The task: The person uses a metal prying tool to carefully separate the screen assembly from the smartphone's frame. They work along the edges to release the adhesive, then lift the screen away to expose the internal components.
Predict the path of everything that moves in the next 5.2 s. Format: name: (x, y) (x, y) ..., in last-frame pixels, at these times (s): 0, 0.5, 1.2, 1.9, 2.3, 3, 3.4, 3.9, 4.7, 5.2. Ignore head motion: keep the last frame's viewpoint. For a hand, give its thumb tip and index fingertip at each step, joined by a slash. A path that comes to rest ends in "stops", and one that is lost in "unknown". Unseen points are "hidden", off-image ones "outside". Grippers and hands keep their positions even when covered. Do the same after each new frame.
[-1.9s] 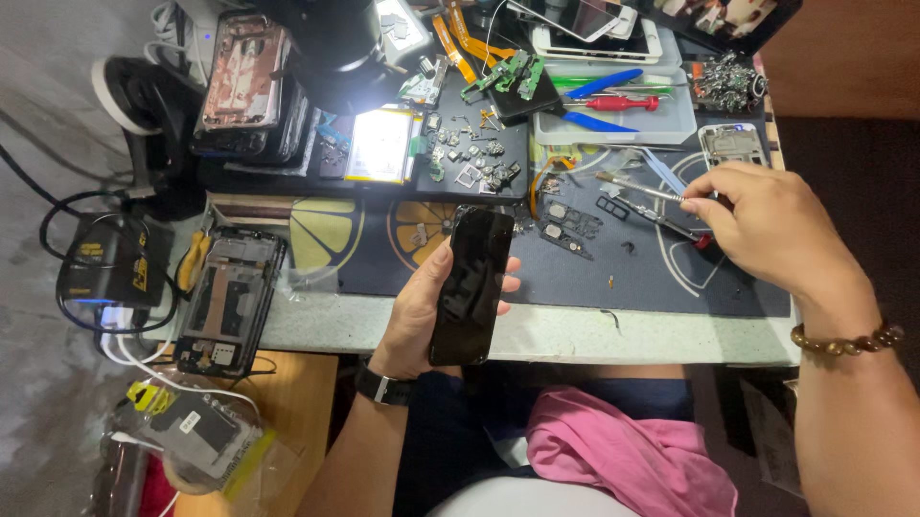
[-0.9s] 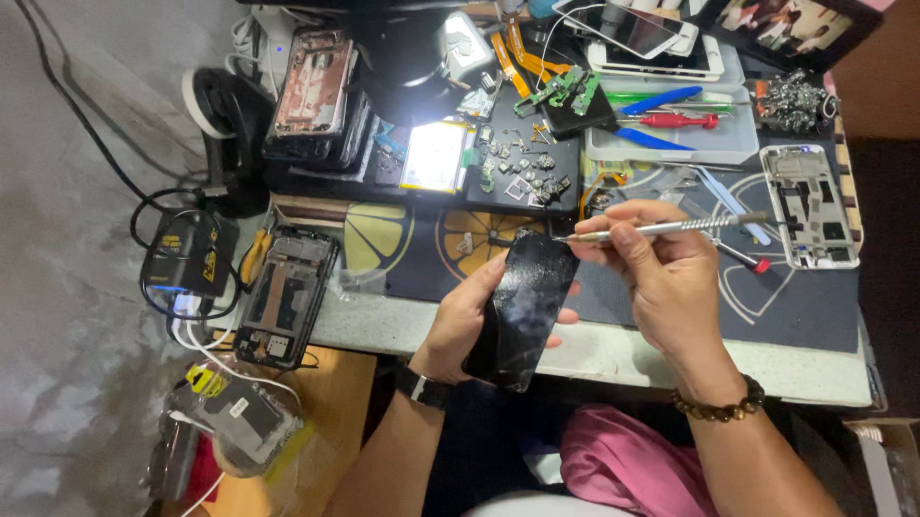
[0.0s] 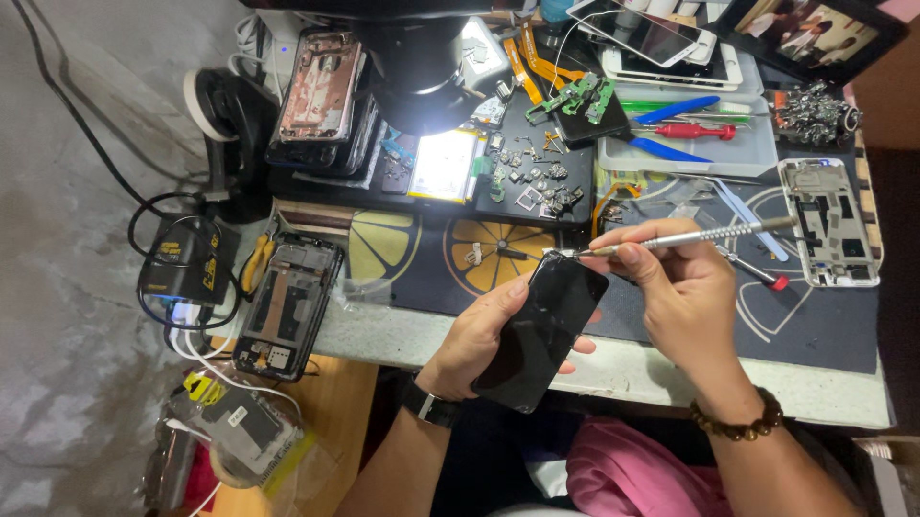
black smartphone screen assembly: (540, 332) (543, 333) (544, 333) (543, 338) (558, 349) (561, 285) (555, 291) (557, 288) (556, 296) (550, 295)
silver metal prying knife: (684, 238) (690, 260) (694, 267) (671, 246) (681, 250) (711, 320) (706, 323) (723, 315) (720, 302) (730, 307)
left hand: (519, 276)/(577, 277) (521, 280)/(578, 278) (523, 277)/(582, 282) (526, 288)/(582, 287) (547, 295)/(573, 285) (599, 318)/(594, 229) (601, 312)/(592, 239) (608, 320)/(600, 241) (606, 330)/(604, 253) (603, 326)/(600, 249)
right hand: (626, 247)/(628, 238) (634, 262)/(638, 254) (634, 264)/(639, 255) (640, 248)/(633, 252) (651, 251)/(639, 252) (658, 291)/(670, 285) (664, 295)/(669, 291) (672, 292)/(677, 291) (682, 291)/(678, 289) (675, 298)/(665, 304)

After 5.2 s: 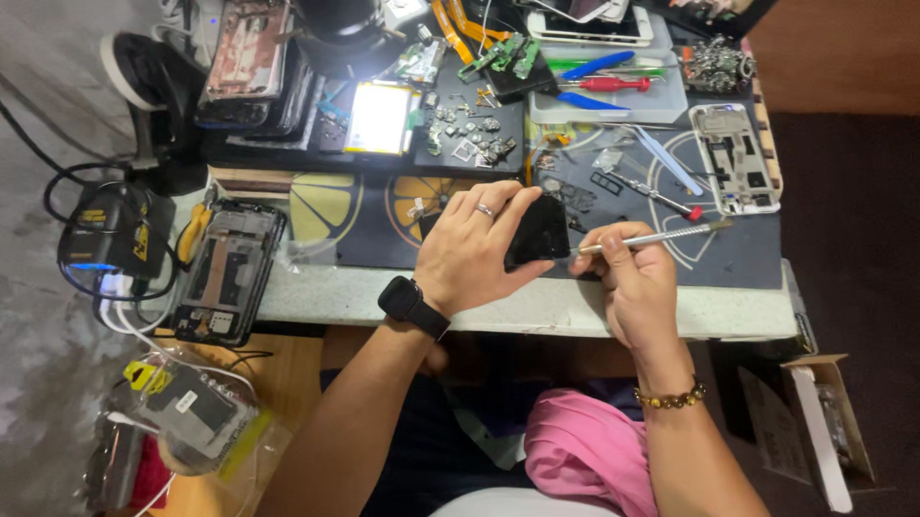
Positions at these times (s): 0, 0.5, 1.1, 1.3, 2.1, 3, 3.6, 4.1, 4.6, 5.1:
silver metal prying knife: (653, 238) (644, 259) (637, 262) (642, 266) (634, 246) (633, 262) (631, 251) stops
left hand: (544, 265)/(535, 189) (544, 251)/(524, 177) (544, 249)/(521, 175) (544, 249)/(522, 174) (545, 244)/(515, 170) (533, 246)/(501, 166) (533, 247)/(503, 167) (519, 268)/(494, 183) (501, 268)/(468, 202) (500, 269)/(471, 205)
right hand: (607, 237)/(599, 244) (594, 249)/(593, 241) (586, 247)/(592, 239) (586, 252)/(592, 246) (593, 236)/(593, 230) (573, 245)/(583, 237) (572, 245)/(576, 237) (574, 244)/(581, 235) (567, 251)/(575, 239) (569, 247)/(572, 238)

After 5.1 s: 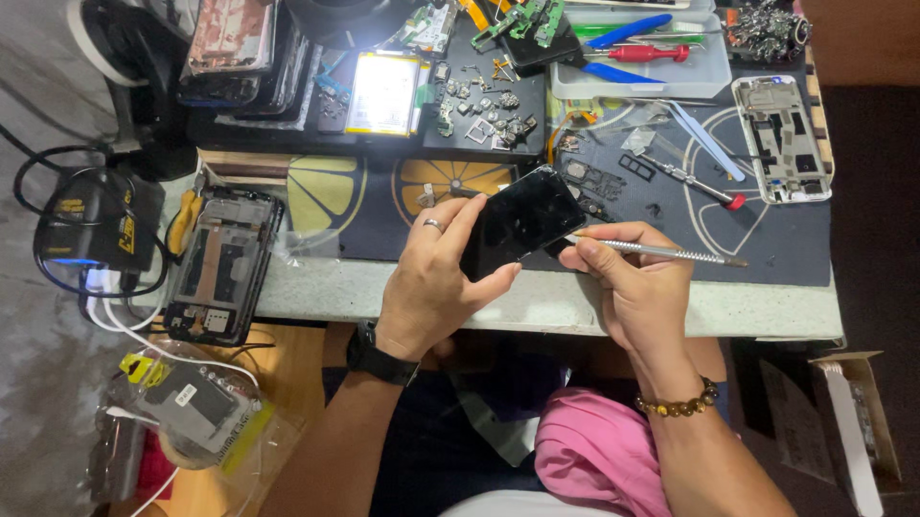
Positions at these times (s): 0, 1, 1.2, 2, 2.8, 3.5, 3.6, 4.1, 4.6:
silver metal prying knife: (654, 251) (649, 273) (624, 294) (649, 253) (651, 239) (663, 303) (661, 306) (654, 331) (682, 324)
left hand: (511, 268)/(481, 196) (513, 266)/(480, 193) (514, 265)/(478, 194) (514, 273)/(481, 195) (513, 278)/(487, 196) (574, 254)/(530, 166) (584, 254)/(535, 164) (583, 258)/(543, 172) (571, 255)/(540, 173)
right hand: (589, 242)/(592, 233) (577, 251)/(583, 242) (563, 254)/(573, 246) (593, 245)/(594, 239) (594, 250)/(596, 237) (577, 282)/(587, 269) (574, 285)/(585, 274) (569, 294)/(581, 284) (587, 304)/(597, 294)

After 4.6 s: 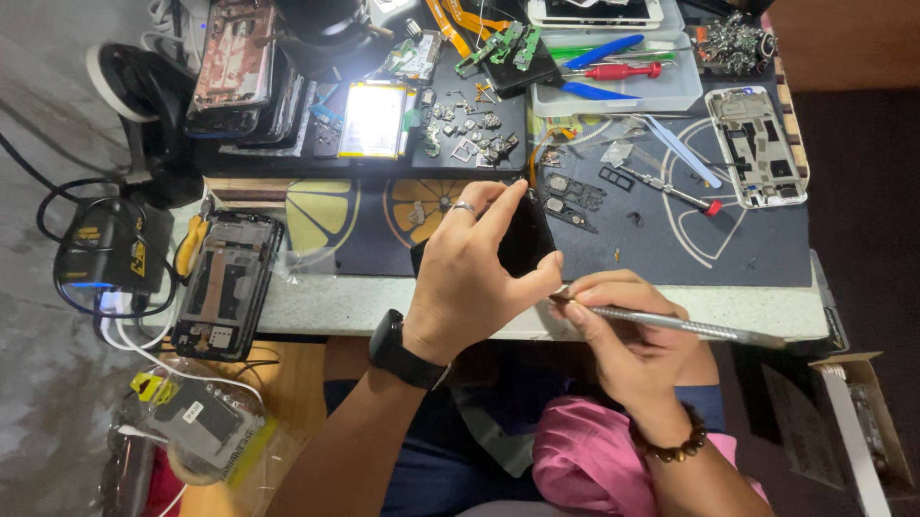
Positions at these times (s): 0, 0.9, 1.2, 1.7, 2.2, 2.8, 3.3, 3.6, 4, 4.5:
black smartphone screen assembly: (489, 254) (494, 269) (495, 272) (501, 276) (502, 278) (505, 278) (504, 273) (503, 269) stops
silver metal prying knife: (663, 322) (678, 286) (674, 295) (675, 285) (676, 286) (675, 273) (670, 255) (667, 255) (664, 251) (667, 261)
left hand: (552, 259)/(520, 185) (568, 295)/(545, 215) (572, 299)/(549, 219) (580, 310)/(565, 227) (577, 319)/(564, 232) (578, 321)/(569, 232) (578, 316)/(570, 229) (578, 308)/(569, 222) stops
right hand: (573, 306)/(581, 296) (595, 273)/(609, 263) (592, 276)/(604, 264) (592, 270)/(602, 259) (594, 277)/(606, 268) (588, 267)/(600, 259) (590, 263)/(597, 255) (592, 261)/(597, 257) (599, 261)/(601, 258) (595, 267)/(604, 253)

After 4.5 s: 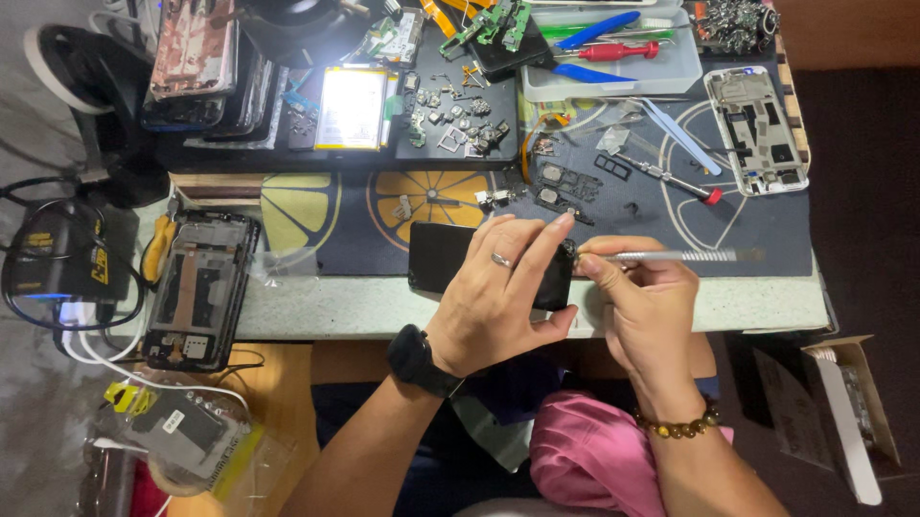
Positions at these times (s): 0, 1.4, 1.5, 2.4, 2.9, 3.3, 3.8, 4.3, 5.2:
black smartphone screen assembly: (490, 266) (492, 267) (491, 268) (487, 273) (488, 227) (479, 232) (481, 237) (490, 236) (490, 233)
silver metal prying knife: (666, 257) (664, 247) (664, 247) (651, 225) (639, 259) (615, 301) (597, 321) (604, 326) (598, 331)
left hand: (569, 309)/(566, 219) (566, 319)/(587, 250) (564, 321)/(588, 251) (556, 317)/(582, 275) (520, 311)/(435, 237) (538, 317)/(441, 233) (529, 318)/(447, 227) (528, 321)/(456, 222) (516, 318)/(453, 215)
right hand: (590, 263)/(599, 248) (606, 254)/(607, 246) (603, 256)/(603, 248) (581, 265)/(583, 250) (560, 287)/(568, 269) (539, 313)/(543, 303) (526, 321)/(532, 308) (529, 317)/(535, 306) (520, 324)/(529, 307)

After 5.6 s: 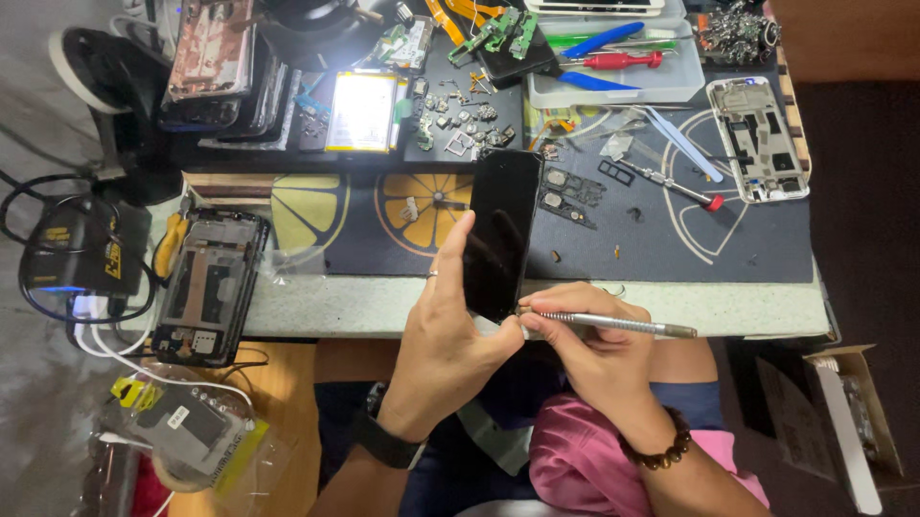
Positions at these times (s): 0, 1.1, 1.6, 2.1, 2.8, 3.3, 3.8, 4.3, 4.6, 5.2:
silver metal prying knife: (605, 322) (606, 296) (604, 288) (618, 288) (613, 299) (609, 332) (601, 351) (598, 345) (597, 343) (634, 301)
left hand: (518, 318)/(462, 213) (513, 318)/(464, 226) (517, 311)/(465, 221) (519, 309)/(464, 221) (509, 309)/(461, 222) (511, 311)/(461, 229) (511, 310)/(464, 230) (511, 311)/(464, 229) (509, 312)/(469, 223) (502, 310)/(459, 224)
right hand: (530, 319)/(534, 304) (535, 308)/(539, 295) (538, 305)/(542, 293) (548, 302)/(552, 288) (544, 302)/(549, 288) (534, 307)/(542, 292) (534, 316)/(541, 304) (526, 319)/(531, 304) (527, 329)/(526, 313) (552, 305)/(559, 291)

